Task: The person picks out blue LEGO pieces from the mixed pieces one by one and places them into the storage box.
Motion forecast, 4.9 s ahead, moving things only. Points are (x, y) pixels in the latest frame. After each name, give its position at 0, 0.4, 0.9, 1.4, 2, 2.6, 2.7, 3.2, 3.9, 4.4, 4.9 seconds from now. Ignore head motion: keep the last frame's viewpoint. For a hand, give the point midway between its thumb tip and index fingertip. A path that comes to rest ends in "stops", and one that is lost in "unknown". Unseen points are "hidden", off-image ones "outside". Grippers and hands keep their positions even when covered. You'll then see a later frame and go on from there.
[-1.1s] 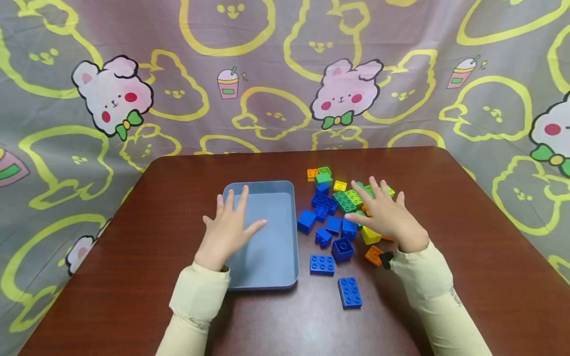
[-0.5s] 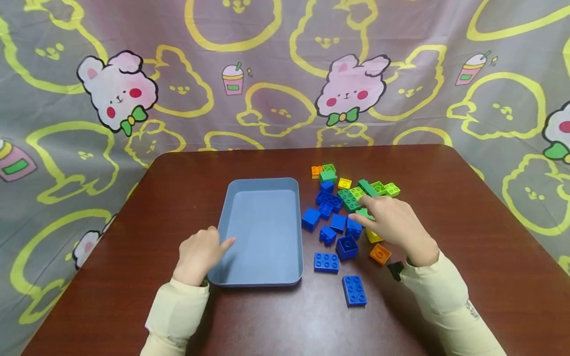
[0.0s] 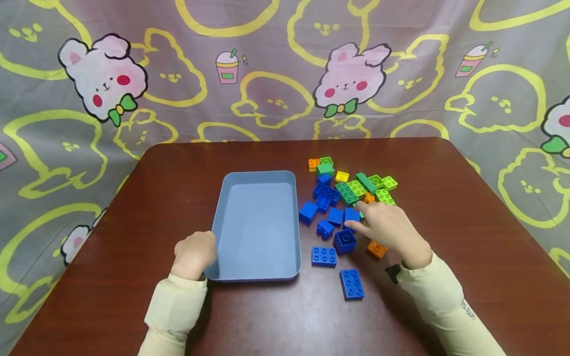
blue square LEGO brick: (345, 241) (345, 241) (345, 241) (343, 241) (334, 223) (294, 220) (283, 223) (251, 250) (249, 257) stops
right hand: (353, 222) (344, 238) (341, 243) (341, 242) (336, 229) (296, 226) (286, 229) (253, 253) (250, 261) (253, 261) (256, 257)

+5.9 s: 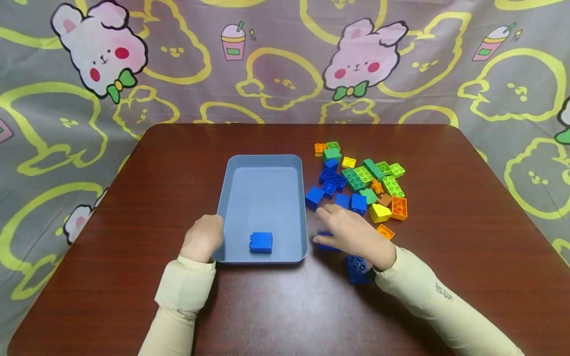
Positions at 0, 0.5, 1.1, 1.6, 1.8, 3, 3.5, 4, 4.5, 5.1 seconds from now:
blue six-stud LEGO brick: (327, 242) (327, 242) (323, 241) (324, 237) (325, 229) (278, 195) (260, 205) (258, 214) (256, 221) (257, 227)
right hand: (317, 234) (322, 242) (324, 246) (325, 241) (323, 233) (280, 200) (261, 208) (258, 217) (255, 222) (256, 222)

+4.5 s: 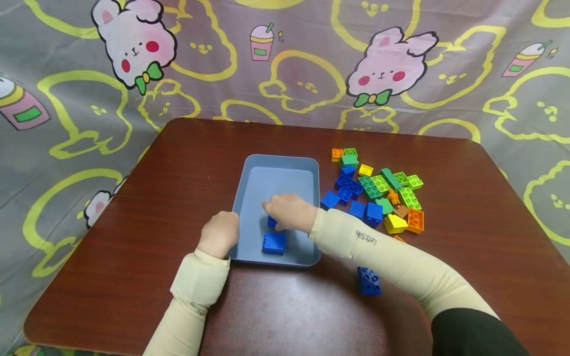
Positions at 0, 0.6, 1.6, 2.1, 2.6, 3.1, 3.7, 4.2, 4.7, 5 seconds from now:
blue six-stud LEGO brick: (369, 281) (369, 281) (369, 281) (369, 281) (369, 281) (369, 281) (365, 278) (360, 253) (353, 220) (335, 207)
right hand: (270, 222) (271, 222) (283, 214) (324, 236) (354, 263) (364, 276) (365, 281) (362, 255) (348, 224) (330, 210)

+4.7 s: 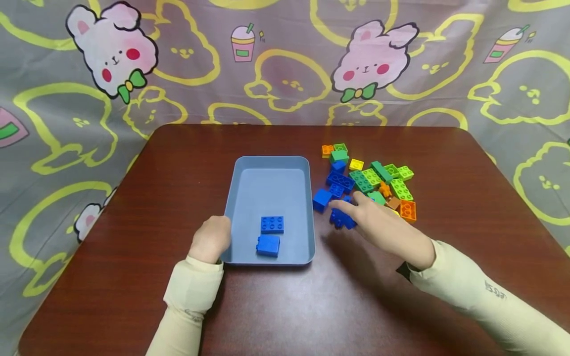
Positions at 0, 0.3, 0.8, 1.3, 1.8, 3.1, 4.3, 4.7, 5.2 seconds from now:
blue six-stud LEGO brick: (345, 216) (325, 203) (289, 185) (270, 194) (268, 207) (274, 204) stops
right hand: (339, 220) (320, 207) (284, 185) (263, 196) (262, 206) (293, 186) (336, 222) stops

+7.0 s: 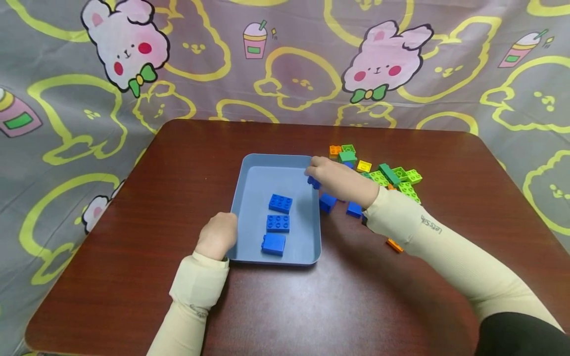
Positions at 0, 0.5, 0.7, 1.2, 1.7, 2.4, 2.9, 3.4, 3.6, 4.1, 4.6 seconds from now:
small blue LEGO brick: (314, 181) (299, 176) (293, 177) (285, 185) (281, 191) (280, 193) (283, 189) stops
right hand: (311, 185) (295, 178) (289, 179) (281, 185) (277, 190) (275, 193) (277, 191) (301, 179) (310, 180) (335, 186) (358, 203)

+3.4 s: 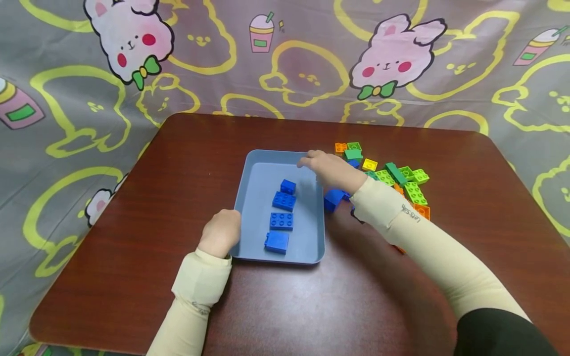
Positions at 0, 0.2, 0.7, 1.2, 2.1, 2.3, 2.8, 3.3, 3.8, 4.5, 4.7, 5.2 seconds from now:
blue square LEGO brick: hidden hidden (378, 212) (378, 212) (375, 208) (375, 208) (375, 208) (369, 192) (335, 182) (311, 171) (305, 170) (298, 164)
right hand: (307, 177) (316, 179) (341, 185) (364, 203) (371, 211) (372, 211) (370, 212) (362, 196) (330, 187) (306, 173) (301, 171) (295, 163)

